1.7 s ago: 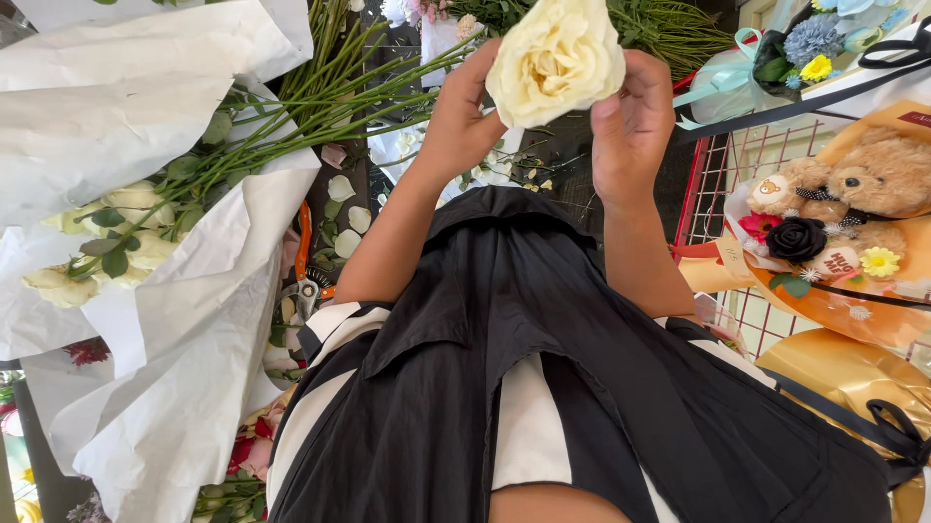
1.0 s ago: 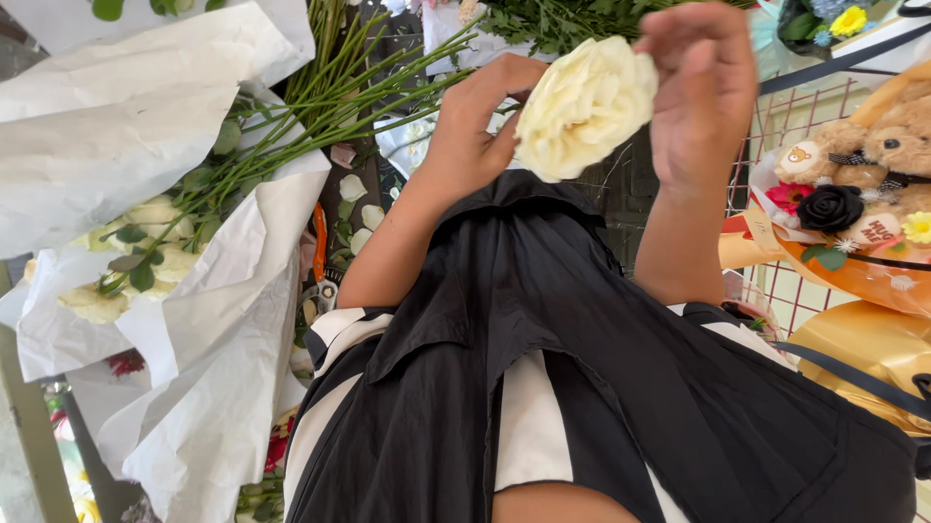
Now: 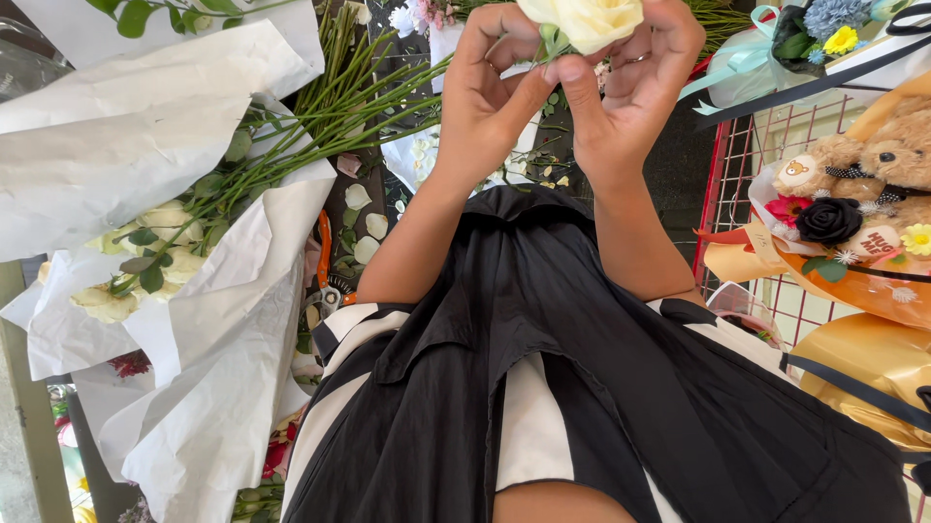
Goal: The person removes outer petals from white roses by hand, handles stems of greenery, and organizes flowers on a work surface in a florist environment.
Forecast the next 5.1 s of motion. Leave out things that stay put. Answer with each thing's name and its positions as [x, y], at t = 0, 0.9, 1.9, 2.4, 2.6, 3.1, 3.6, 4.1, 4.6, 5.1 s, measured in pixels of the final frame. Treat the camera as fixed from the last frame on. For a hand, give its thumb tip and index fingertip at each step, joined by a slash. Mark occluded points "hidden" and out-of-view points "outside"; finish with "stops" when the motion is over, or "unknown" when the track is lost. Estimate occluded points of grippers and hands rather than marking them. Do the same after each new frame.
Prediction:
white long-stemmed rose: [582, 23] [480, 21] hidden hidden outside outside outside outside hidden hidden
left hand: [559, 68]/[533, 39] [497, 80]/[472, 60] outside/[88, 463] outside/[135, 521] outside outside outside [186, 271]/[176, 253] [383, 45]/outside [487, 18]/[458, 5]
right hand: [570, 57]/[641, 11] [503, 88]/[525, 70] [468, 261]/[446, 246] [455, 246]/[437, 236] [457, 251]/[438, 241] [267, 171]/[253, 173] [219, 161]/[224, 162] outside [526, 85]/[516, 104] [535, 119]/[518, 131]

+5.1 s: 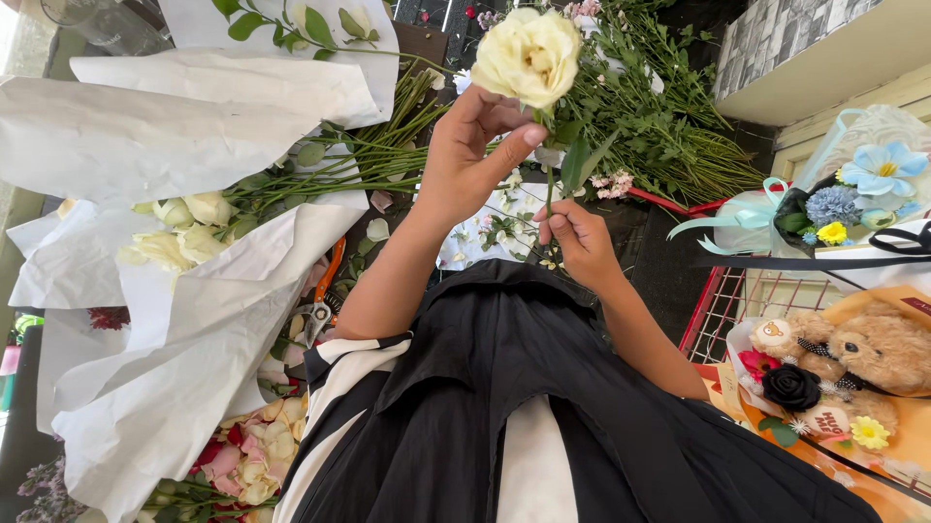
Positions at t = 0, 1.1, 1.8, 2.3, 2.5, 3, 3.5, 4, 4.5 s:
white rose with leafy stem: [529, 70] [579, 170] [520, 203] [494, 197] [481, 121] [526, 69] [546, 112] [538, 103] [357, 208]
left hand: [537, 136]/[517, 117] [552, 175]/[555, 169] [506, 211]/[503, 209] [485, 210]/[489, 197] [475, 148]/[477, 132] [517, 115]/[525, 120] [525, 147]/[532, 137] [518, 139]/[532, 137] [386, 166]/[394, 147]
right hand: [554, 216]/[537, 220] [578, 177]/[582, 167] [525, 207]/[530, 202] [506, 196]/[509, 191] [525, 163]/[529, 151] [565, 174]/[566, 169] [547, 135]/[551, 121] [553, 133]/[546, 112] [649, 434]/[473, 375]

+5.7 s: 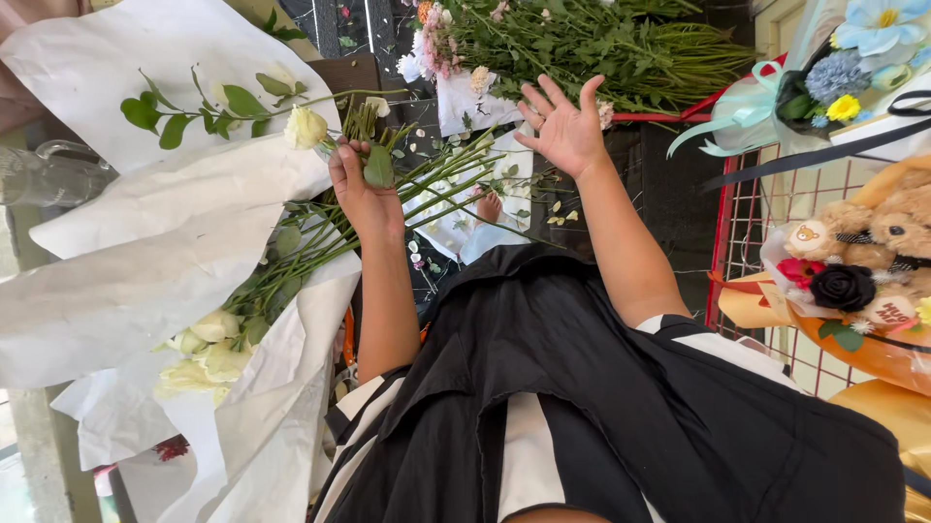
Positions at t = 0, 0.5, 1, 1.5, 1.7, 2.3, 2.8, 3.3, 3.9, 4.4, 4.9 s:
white rose with leafy stem: [308, 129] [486, 235] [448, 248] [442, 242] [442, 241] [467, 220] [384, 156] [385, 159] [385, 189] [404, 199] [428, 203]
left hand: [344, 153]/[344, 143] [477, 237]/[483, 230] [432, 254]/[438, 251] [427, 256]/[437, 239] [425, 256]/[438, 235] [453, 239]/[453, 221] [413, 169]/[411, 153] [413, 177]/[387, 156] [411, 203]/[375, 179] [427, 207]/[394, 190] [448, 218]/[422, 204]
right hand: [604, 77]/[539, 72] [557, 246]/[564, 243] [562, 254]/[562, 250] [550, 237]/[552, 237] [558, 242]/[557, 239] [546, 225]/[548, 222] [512, 212]/[508, 200] [517, 248]/[510, 242] [536, 247]/[533, 240] stops

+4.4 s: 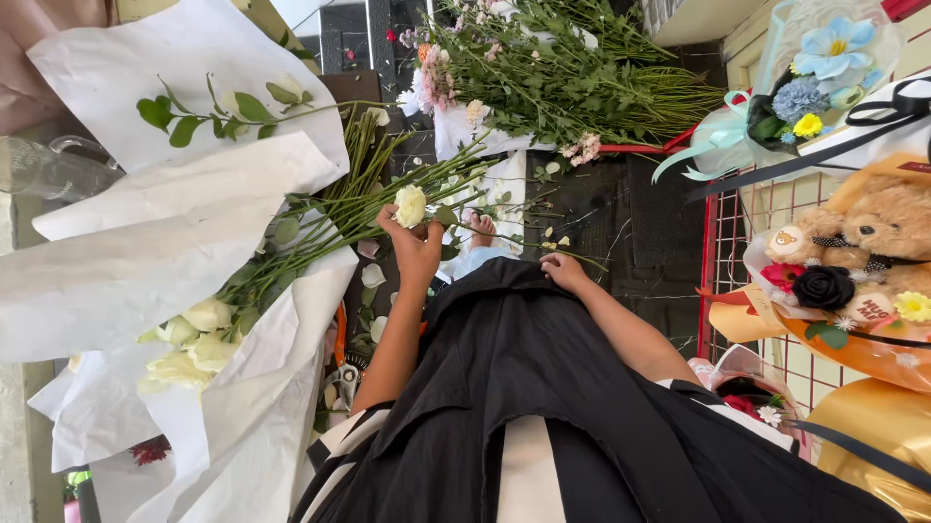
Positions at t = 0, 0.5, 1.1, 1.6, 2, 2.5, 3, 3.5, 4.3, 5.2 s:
white rose with leafy stem: [410, 206] [432, 215] [433, 214] [461, 219] [458, 222] [479, 235] [477, 241] [496, 247] [472, 246] hidden
left hand: [432, 215]/[402, 197] [452, 230]/[427, 216] [444, 227]/[429, 219] [463, 228]/[454, 214] [480, 245]/[451, 220] [484, 241]/[472, 224] [465, 241]/[481, 229] [482, 247]/[487, 246] [470, 243]/[461, 234] [438, 238]/[435, 216]
right hand: [540, 267]/[538, 262] [539, 267]/[537, 263] [539, 266]/[537, 262] [541, 264]/[539, 259] [552, 196]/[533, 193] [485, 253]/[498, 253] [568, 177]/[566, 156] [494, 265]/[493, 243] [496, 255]/[497, 239] [430, 242]/[419, 239]

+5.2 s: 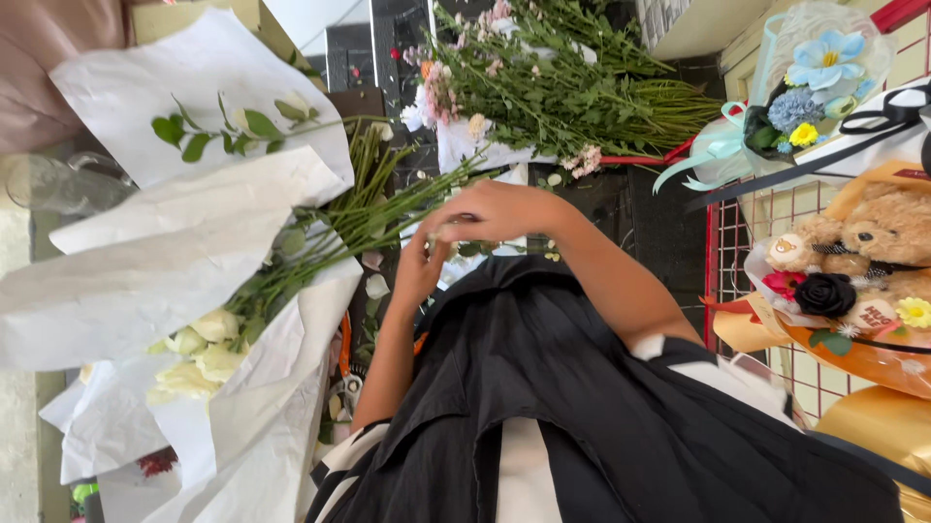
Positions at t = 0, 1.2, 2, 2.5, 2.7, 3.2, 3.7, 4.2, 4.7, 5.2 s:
white rose with leafy stem: hidden [460, 234] [463, 234] [464, 234] [459, 233] [452, 234] [464, 236] [472, 228] [474, 233] [505, 224]
left hand: [445, 241]/[442, 220] [476, 237]/[463, 224] [467, 233]/[463, 227] [465, 231]/[460, 226] [462, 232]/[457, 227] [459, 234]/[455, 232] [472, 234]/[465, 224] [474, 229]/[470, 221] [466, 234]/[463, 231] [464, 226]/[459, 218]
right hand: [439, 243]/[428, 241] [556, 152]/[542, 205] [479, 247]/[481, 221] [490, 238]/[482, 236] [488, 238]/[481, 242] [509, 195]/[502, 182] [469, 219]/[479, 229] [494, 233]/[503, 244] [497, 228]/[498, 238] [520, 229]/[530, 235]

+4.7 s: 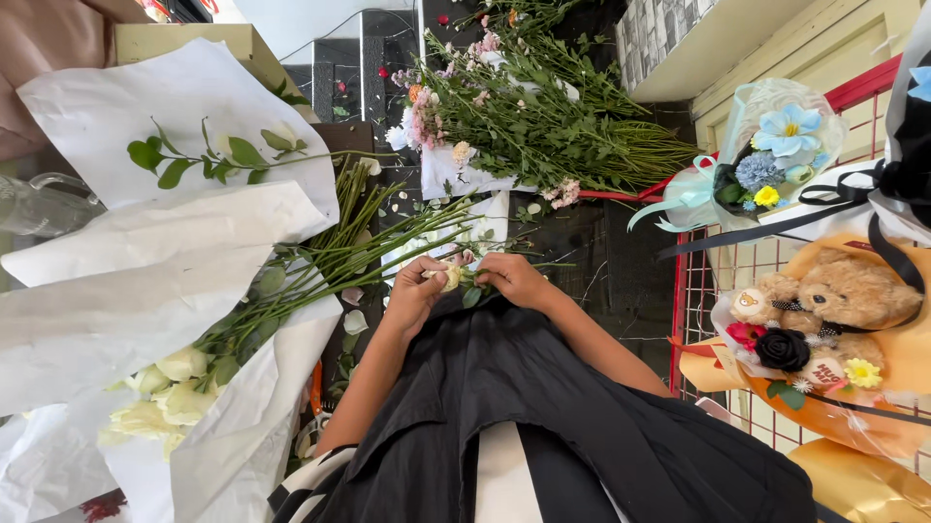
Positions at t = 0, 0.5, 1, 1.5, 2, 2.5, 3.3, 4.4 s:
white rose with leafy stem: [454, 275] [485, 268] [498, 291] [448, 338] [381, 367] [346, 403] outside hidden
clump of white rose petals: hidden [429, 271] [443, 297] [419, 339] hidden hidden [349, 505] [349, 505]
left hand: [446, 274]/[443, 271] [445, 270]/[440, 261] [440, 285]/[447, 277] [401, 308]/[418, 319] [333, 418]/[350, 425] [351, 465]/[337, 484] outside outside
right hand: [477, 272]/[478, 281] [500, 274]/[510, 279] [506, 293]/[514, 301] [449, 341]/[443, 338] [394, 360]/[392, 360] [350, 390]/[351, 394] [205, 514]/outside [267, 298]/[265, 294]

